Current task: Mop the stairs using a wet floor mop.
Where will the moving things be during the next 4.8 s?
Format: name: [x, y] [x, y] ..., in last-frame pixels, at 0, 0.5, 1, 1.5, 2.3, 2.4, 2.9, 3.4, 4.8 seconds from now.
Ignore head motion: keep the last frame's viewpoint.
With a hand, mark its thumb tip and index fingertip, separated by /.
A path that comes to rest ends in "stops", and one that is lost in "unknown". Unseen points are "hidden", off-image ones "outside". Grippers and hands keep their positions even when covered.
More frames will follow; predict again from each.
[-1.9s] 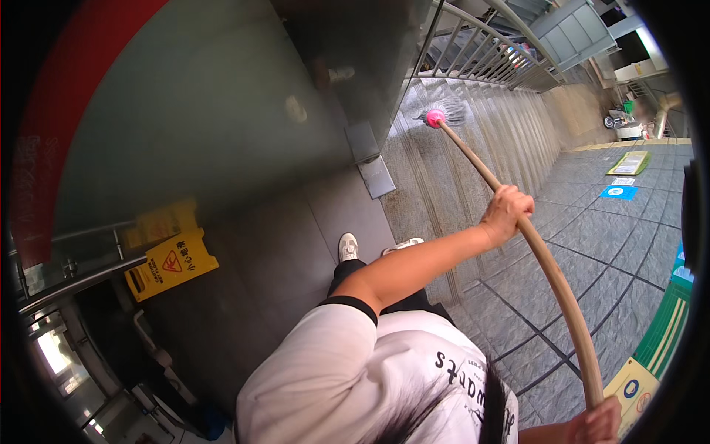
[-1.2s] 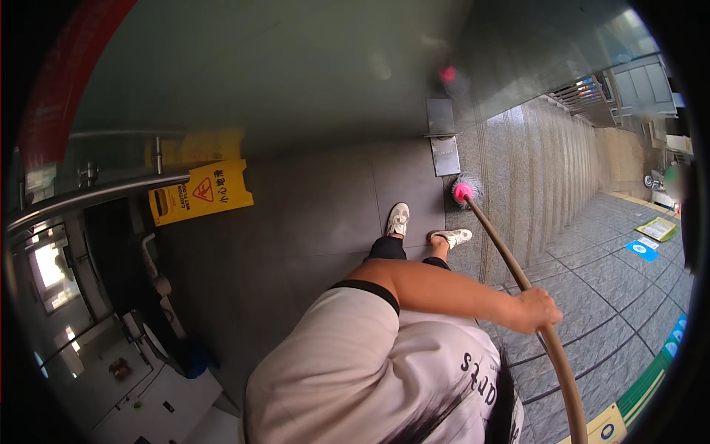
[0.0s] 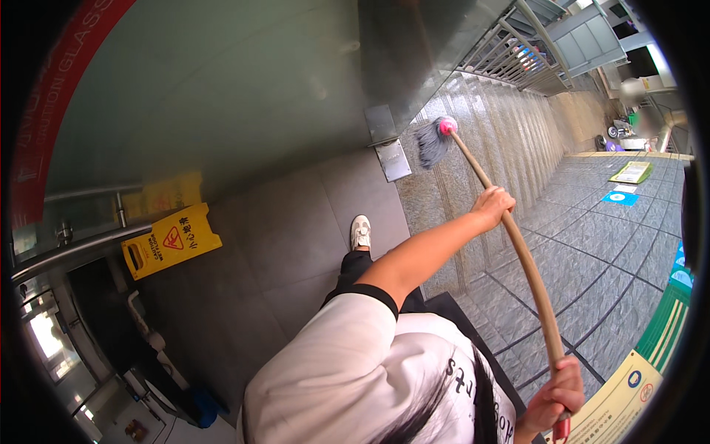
wooden-handled string mop: [513, 229] [512, 285] [522, 286] [544, 270] [447, 221] [452, 226] [446, 250] [498, 199] [545, 148]
left hand: [503, 209]/[506, 213] [506, 281]/[510, 279] [507, 272]/[513, 273] [572, 298]/[578, 296] unknown

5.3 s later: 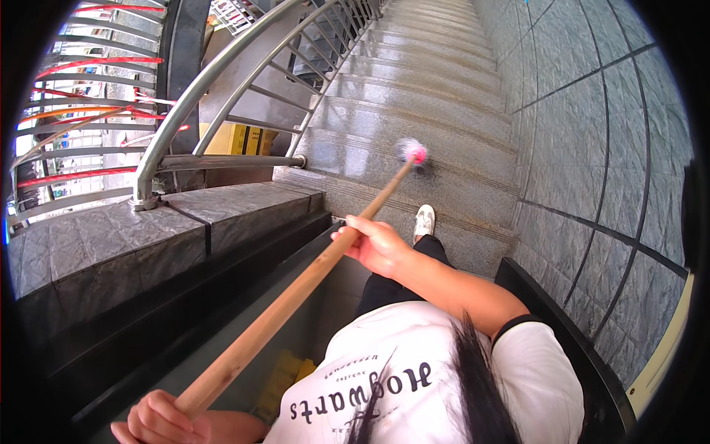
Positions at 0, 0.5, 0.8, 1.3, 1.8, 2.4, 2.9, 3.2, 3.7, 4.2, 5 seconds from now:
wooden-handled string mop: [333, 254] [378, 252] [306, 234] [252, 256] [311, 249] [273, 234] [384, 244] [380, 235] [296, 231] [231, 316] [228, 299]
left hand: outside [330, 284]/[331, 281] [304, 332]/[294, 318] [205, 423]/[201, 420] [247, 308]/[245, 306] [240, 408]/[246, 394] [305, 300]/[302, 297] [336, 305]/[333, 301] [323, 349]/[322, 335] unknown
right hand: [356, 215]/[353, 222] [405, 228]/[405, 229] [315, 197]/[321, 200] [282, 217]/[281, 223] [340, 218]/[342, 218] [283, 203]/[288, 208] [414, 217]/[414, 219] [400, 207]/[402, 210] [290, 189]/[293, 193] [271, 265]/[268, 275] [238, 251]/[243, 255]

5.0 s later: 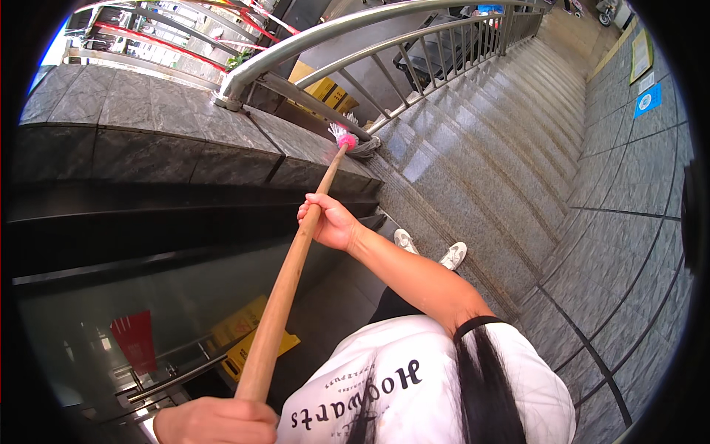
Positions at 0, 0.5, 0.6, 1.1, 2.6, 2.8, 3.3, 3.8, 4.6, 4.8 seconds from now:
wooden-handled string mop: [303, 238] [326, 280] [345, 270] [386, 229] [501, 238] [464, 197] [418, 131] [429, 97] [498, 157] [466, 119]
left hand: outside [74, 376]/[83, 383] [132, 343]/[137, 342] [365, 289]/[371, 287] [495, 262]/[498, 258] [449, 224]/[452, 219] [427, 176]/[425, 162] [260, 35]/[289, 39] [508, 104]/[495, 105] [501, 86]/[486, 80]
right hand: [309, 195]/[312, 201] [362, 246]/[346, 257] [389, 240]/[377, 248] [395, 199]/[397, 204] [504, 227]/[504, 230] [463, 185]/[465, 188] [412, 120]/[411, 126] [454, 120]/[451, 124] [492, 178]/[493, 180] [450, 134]/[451, 136]

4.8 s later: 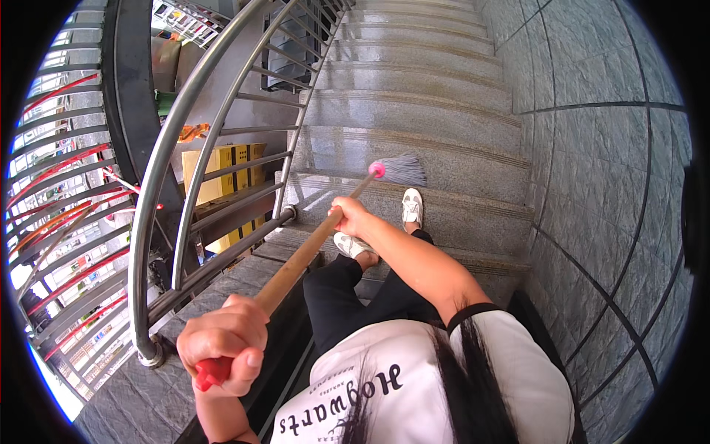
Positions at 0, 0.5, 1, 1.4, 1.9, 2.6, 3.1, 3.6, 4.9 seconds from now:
wooden-handled string mop: [317, 239] [271, 266] [396, 249] [341, 256] [273, 263] [460, 245] [321, 250] [308, 265] [314, 199]
left hand: [276, 353]/[253, 360] outside/[244, 439] [330, 317]/[313, 324] [288, 355]/[275, 365] [278, 372]/[264, 370] [431, 295]/[420, 290] [308, 380]/[287, 370] [303, 416]/[273, 394] [163, 242]/[160, 237]
right hand: [332, 201]/[335, 202] [294, 204]/[298, 210] [423, 210]/[425, 213] [359, 217]/[363, 219] [273, 228]/[278, 228] [472, 217]/[475, 221] [328, 212]/[330, 215] [317, 220]/[320, 225] [404, 161]/[406, 163]

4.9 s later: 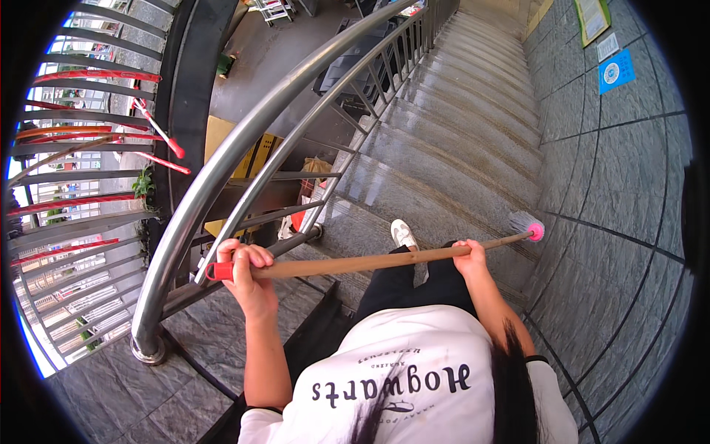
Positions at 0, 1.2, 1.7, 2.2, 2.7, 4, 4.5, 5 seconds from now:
wooden-handled string mop: [410, 258] [497, 210] [440, 168] [500, 206] [479, 214] [451, 192] [408, 170] [431, 162]
left hand: [243, 249]/[237, 241] [507, 205]/[509, 203] [469, 167]/[443, 178] [507, 200]/[504, 204] [480, 217]/[478, 213] [429, 152]/[427, 156] [452, 177]/[444, 178] [503, 220]/[470, 224]
right hand: [467, 238]/[468, 242] [493, 211]/[495, 213] [417, 168]/[416, 173] [496, 206]/[497, 208] [470, 213]/[469, 216] [456, 199]/[453, 203] [394, 165]/[395, 168] [407, 164]/[406, 170]

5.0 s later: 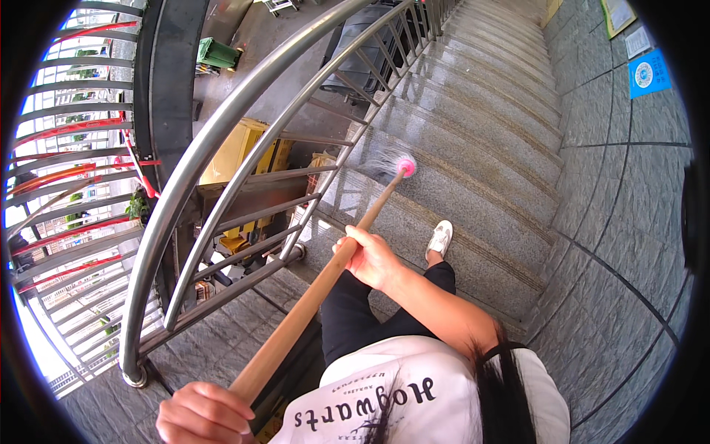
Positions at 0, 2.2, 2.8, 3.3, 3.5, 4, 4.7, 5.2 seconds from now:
wooden-handled string mop: [331, 272] [341, 252] [335, 252] [389, 241] [370, 224] [282, 111] [304, 92] [327, 102]
left hand: outside [312, 348]/[304, 349] [273, 332]/[266, 332] [320, 292]/[312, 288] [306, 290]/[293, 277] [246, 111]/[245, 127] [323, 53]/[317, 72] [325, 57]/[317, 77]
right hand: [351, 227]/[349, 234] [346, 220]/[348, 220] [349, 223]/[351, 227] [408, 218]/[408, 221] [388, 202]/[385, 206] [394, 167]/[394, 172] [459, 220]/[459, 219] [474, 243]/[474, 241]

